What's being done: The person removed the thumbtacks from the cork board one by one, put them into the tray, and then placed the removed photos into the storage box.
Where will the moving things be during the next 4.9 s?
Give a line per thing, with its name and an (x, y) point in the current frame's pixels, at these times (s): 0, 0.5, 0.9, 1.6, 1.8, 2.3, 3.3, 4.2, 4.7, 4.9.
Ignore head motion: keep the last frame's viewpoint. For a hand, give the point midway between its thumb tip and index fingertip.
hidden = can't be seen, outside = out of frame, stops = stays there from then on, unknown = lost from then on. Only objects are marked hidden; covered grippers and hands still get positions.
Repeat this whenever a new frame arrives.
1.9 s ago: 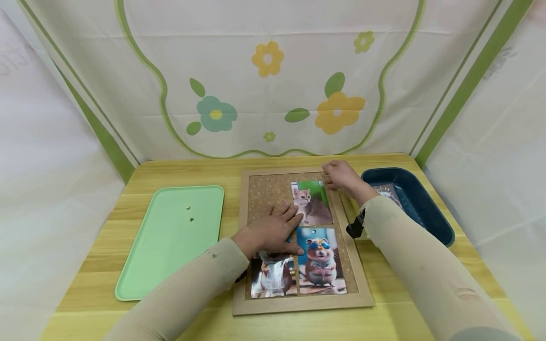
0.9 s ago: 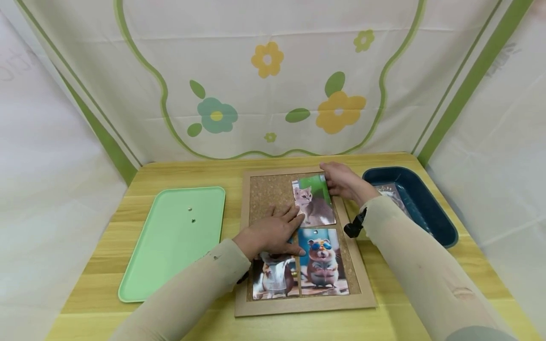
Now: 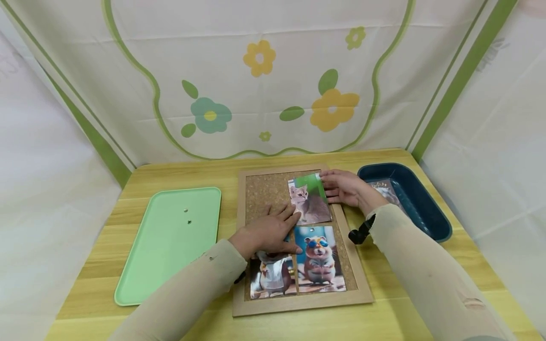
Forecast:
cat photo with green background: (310, 199) (310, 198) (309, 199) (310, 199) (310, 199) (311, 197) (322, 202) (352, 210) (377, 204) (386, 199)
right hand: (321, 176) (320, 182) (319, 179) (317, 184) (317, 184) (318, 182) (331, 183) (360, 189) (387, 185) (397, 181)

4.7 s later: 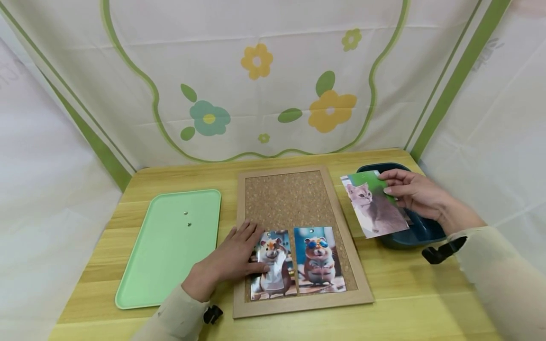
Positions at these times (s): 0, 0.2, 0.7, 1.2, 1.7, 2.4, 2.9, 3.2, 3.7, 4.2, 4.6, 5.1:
cat photo with green background: (375, 204) (384, 199) (402, 193) (406, 194) (398, 196) (391, 199) (388, 198) (388, 200) (385, 205) stops
right hand: (385, 184) (395, 181) (414, 174) (416, 176) (406, 179) (395, 183) (396, 183) (399, 182) (401, 171) (374, 175) (356, 187) (326, 217)

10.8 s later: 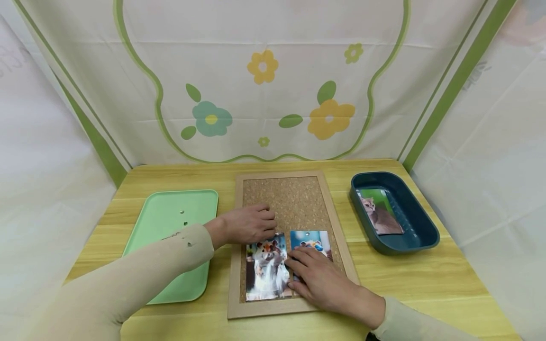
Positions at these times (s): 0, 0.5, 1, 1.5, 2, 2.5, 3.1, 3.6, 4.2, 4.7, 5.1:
small metal thumbtack: hidden hidden hidden (267, 235) (263, 233) (255, 230) (242, 230) (228, 226) (205, 219) (188, 212) (184, 216)
left hand: (268, 235) (267, 235) (267, 232) (268, 233) (262, 232) (253, 229) (240, 228) (224, 224) (200, 215) (179, 210) (175, 215)

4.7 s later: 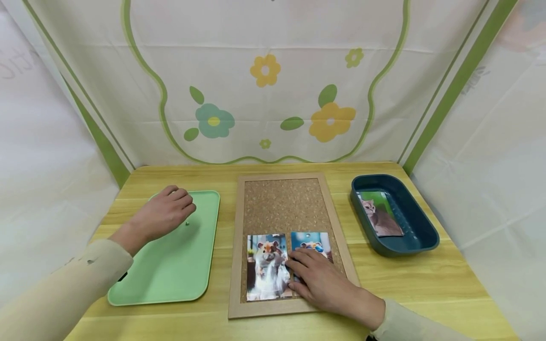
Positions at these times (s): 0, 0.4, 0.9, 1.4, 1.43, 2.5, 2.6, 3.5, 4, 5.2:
left hand: (181, 210) (177, 214) (178, 217) (194, 215) (195, 215) (239, 247) (242, 251) (254, 272) (254, 272) unknown
right hand: (286, 276) (286, 276) (287, 275) (287, 275) (287, 275) (303, 255) (304, 254) (309, 253) (308, 250) (282, 224)

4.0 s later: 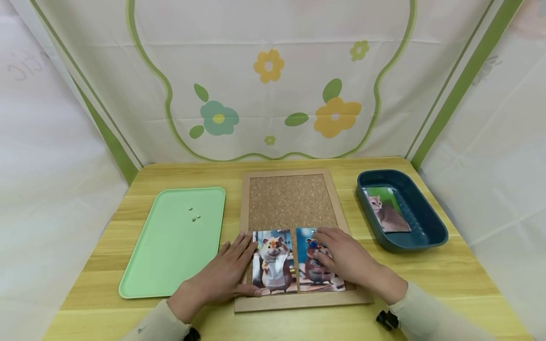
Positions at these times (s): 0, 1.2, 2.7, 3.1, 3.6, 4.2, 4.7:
photo of hamster in white shirt: (274, 261) (274, 261) (273, 260) (274, 259) (287, 248) (313, 231) (330, 221)
right hand: (313, 247) (287, 220) (282, 242) (283, 241) (300, 230) (322, 212) (338, 202)

